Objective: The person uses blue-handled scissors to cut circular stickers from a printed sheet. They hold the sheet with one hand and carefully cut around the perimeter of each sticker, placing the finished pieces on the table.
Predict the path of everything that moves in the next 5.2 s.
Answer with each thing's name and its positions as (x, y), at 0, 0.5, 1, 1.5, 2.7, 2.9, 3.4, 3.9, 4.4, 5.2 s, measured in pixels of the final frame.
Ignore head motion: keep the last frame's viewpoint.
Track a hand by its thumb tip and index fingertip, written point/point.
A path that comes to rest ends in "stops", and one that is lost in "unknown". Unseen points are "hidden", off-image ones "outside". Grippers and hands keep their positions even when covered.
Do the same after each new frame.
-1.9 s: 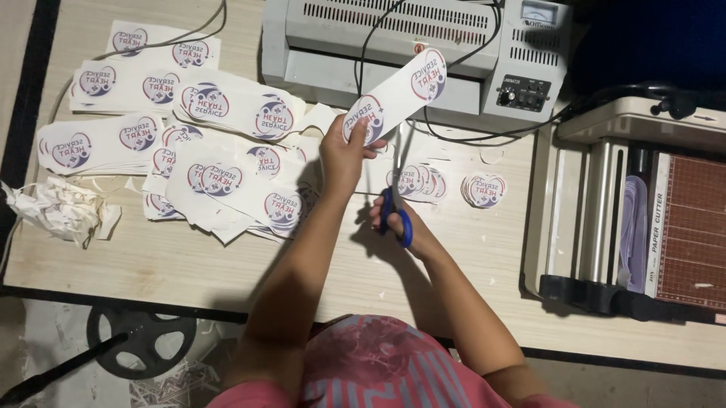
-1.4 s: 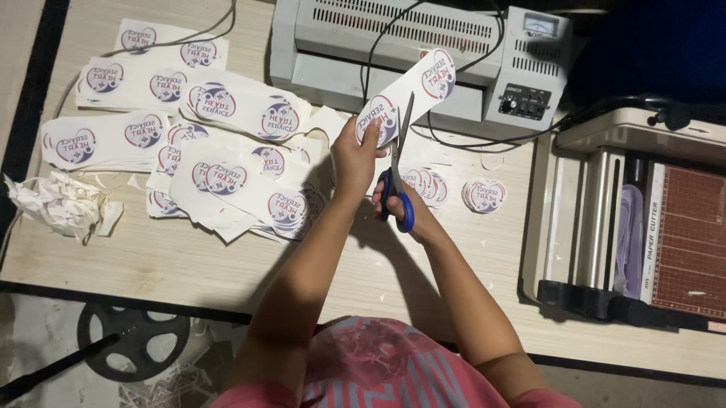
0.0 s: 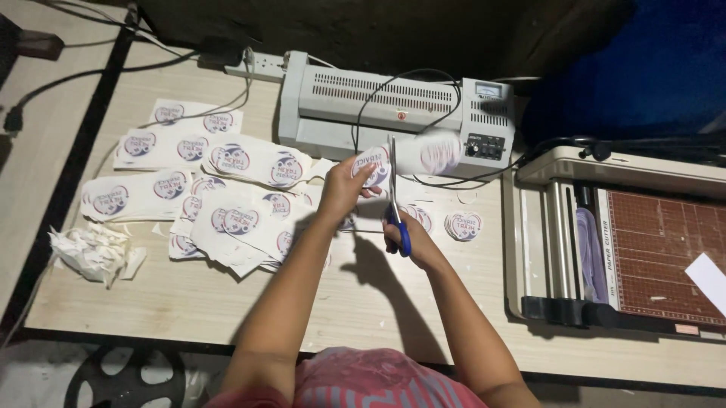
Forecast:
blue-handled scissors: (394, 199) (393, 198) (396, 196) (397, 189) (414, 152) (442, 149) (399, 193) (398, 188) (400, 189) (399, 181)
printed heart-logo sticker paper: (372, 168) (370, 169) (368, 165) (371, 159) (376, 176) (392, 159) (380, 142) (380, 141) (379, 142) (388, 145)
left hand: (374, 166)/(377, 162) (372, 169)/(375, 167) (368, 166)/(370, 162) (368, 159)/(368, 158) (370, 167)/(375, 143) (385, 164)/(383, 156) (374, 146)/(376, 142) (374, 144)/(375, 140) (373, 144)/(375, 141) (383, 147)/(384, 147)
right hand: (383, 224)/(386, 224) (385, 225)/(386, 226) (387, 223)/(390, 223) (390, 217)/(392, 216) (385, 185)/(393, 178) (401, 171)/(411, 167) (400, 232)/(381, 216) (399, 226)/(385, 215) (397, 226)/(396, 218) (403, 219)/(384, 214)

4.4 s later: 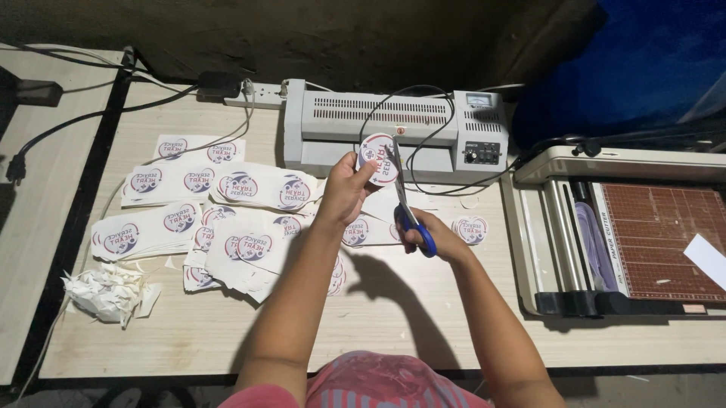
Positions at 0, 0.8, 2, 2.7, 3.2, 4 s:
right hand: (404, 236)/(401, 230) (411, 228)/(390, 227) (403, 221)/(398, 219) (407, 231)/(385, 220) (408, 224)/(387, 214) (411, 222)/(387, 216)

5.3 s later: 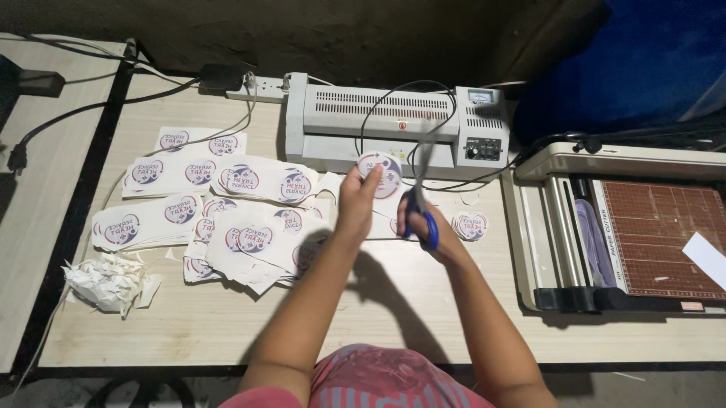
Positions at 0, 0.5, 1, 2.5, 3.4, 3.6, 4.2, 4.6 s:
blue-handled scissors: (419, 188) (400, 206) (403, 205) (512, 213) (449, 202) (396, 199) (430, 189) (428, 172)
printed heart-logo sticker paper: (380, 175) (375, 175) (375, 175) (486, 230) (479, 222) stops
printed heart-logo sticker piece: hidden hidden hidden hidden hidden (374, 198) (385, 187) (392, 200)
left hand: (378, 167)/(382, 164) (377, 165)/(377, 163) (379, 166)/(382, 161) (478, 229)/(483, 217) (415, 215)/(420, 207) (378, 211)/(385, 203) (383, 201)/(385, 201) (377, 196)/(375, 187)
right hand: (406, 210)/(408, 204) (410, 243)/(391, 235) (411, 240)/(398, 234) (494, 223)/(502, 225) (445, 212)/(446, 205) (404, 219)/(407, 207) (406, 203)/(416, 194) (422, 198)/(424, 188)

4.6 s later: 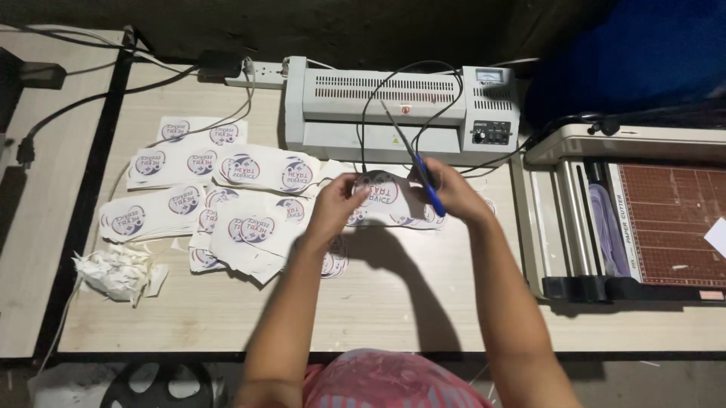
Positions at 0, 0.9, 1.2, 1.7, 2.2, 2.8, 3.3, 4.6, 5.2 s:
blue-handled scissors: (415, 161) (426, 179) (388, 204) (386, 200) (394, 201) (390, 198) (389, 196) (398, 204) (402, 202)
printed heart-logo sticker piece: (380, 190) (364, 151) (353, 147) (352, 146) (362, 148) (372, 150) (374, 150) (364, 177) (362, 168)
left hand: (364, 186)/(363, 177) (352, 166)/(351, 168) (341, 160)/(342, 165) (339, 161)/(339, 165) (348, 163)/(346, 166) (362, 170)/(361, 174) (355, 165)/(354, 165) (354, 167)/(348, 159) (363, 173)/(353, 165)
right hand: (410, 188)/(412, 177) (410, 204)/(403, 195) (403, 242)/(376, 225) (400, 241)/(383, 227) (406, 244)/(396, 230) (415, 235)/(375, 231) (386, 233)/(383, 229) (401, 245)/(396, 228) (400, 239)/(405, 231)

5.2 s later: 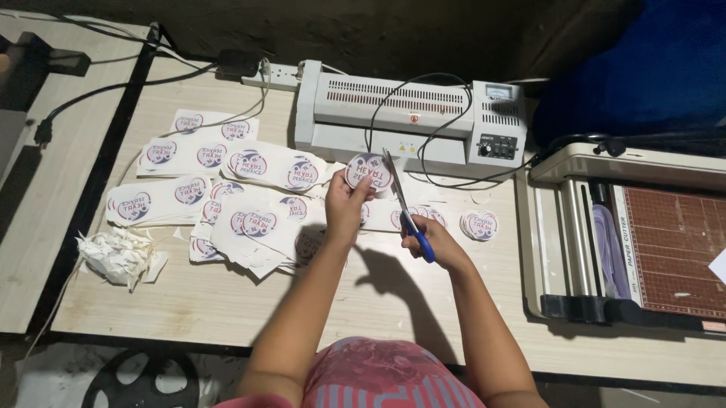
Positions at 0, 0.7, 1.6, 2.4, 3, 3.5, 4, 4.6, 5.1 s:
blue-handled scissors: (405, 209) (437, 196) (511, 205) (387, 201) (400, 192) (442, 185) (426, 186) (410, 227) (400, 218)
printed heart-logo sticker piece: (369, 173) (409, 216) (488, 220) stops
printed heart-logo sticker paper: hidden hidden (377, 223) (377, 223) (374, 216) (350, 157) (402, 165) (376, 147) (415, 150)
left hand: (369, 178)/(360, 169) (402, 207)/(416, 189) (475, 219)/(483, 216) (364, 229)/(355, 207) (354, 209)/(352, 203) (335, 190)/(332, 186) (374, 199)/(372, 194) (342, 174)/(343, 171) (373, 177)/(376, 171)
right hand: (400, 244)/(406, 237) (416, 224)/(428, 206) (497, 219)/(513, 221) (394, 219)/(400, 207) (403, 214)/(409, 204) (420, 200)/(430, 196) (398, 204)/(406, 203) (399, 254)/(397, 243) (399, 255)/(380, 242)

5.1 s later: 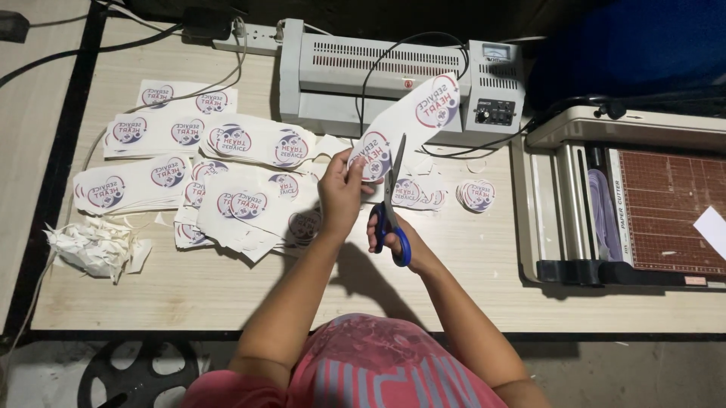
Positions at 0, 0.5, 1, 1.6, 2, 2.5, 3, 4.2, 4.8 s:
blue-handled scissors: (389, 199) (390, 197) (389, 195) (397, 197) (395, 202) (400, 204) (401, 200) (395, 183) (390, 184)
printed heart-logo sticker paper: (403, 127) (405, 125) (402, 127) (382, 159) (370, 170) (364, 169) (363, 167) (371, 139) (367, 135)
left hand: (360, 159)/(363, 152) (364, 161)/(365, 152) (360, 158)/(362, 149) (365, 162)/(369, 154) (358, 160)/(359, 149) (355, 156)/(354, 144) (354, 152)/(359, 141) (368, 143)/(371, 135) (365, 140)/(367, 131)
right hand: (390, 239)/(370, 223) (393, 234)/(371, 218) (387, 231)/(378, 223) (392, 230)/(386, 222) (395, 237)/(387, 226) (391, 238)/(396, 227) (397, 232)/(401, 224) (405, 224)/(379, 204) (398, 224)/(376, 209)

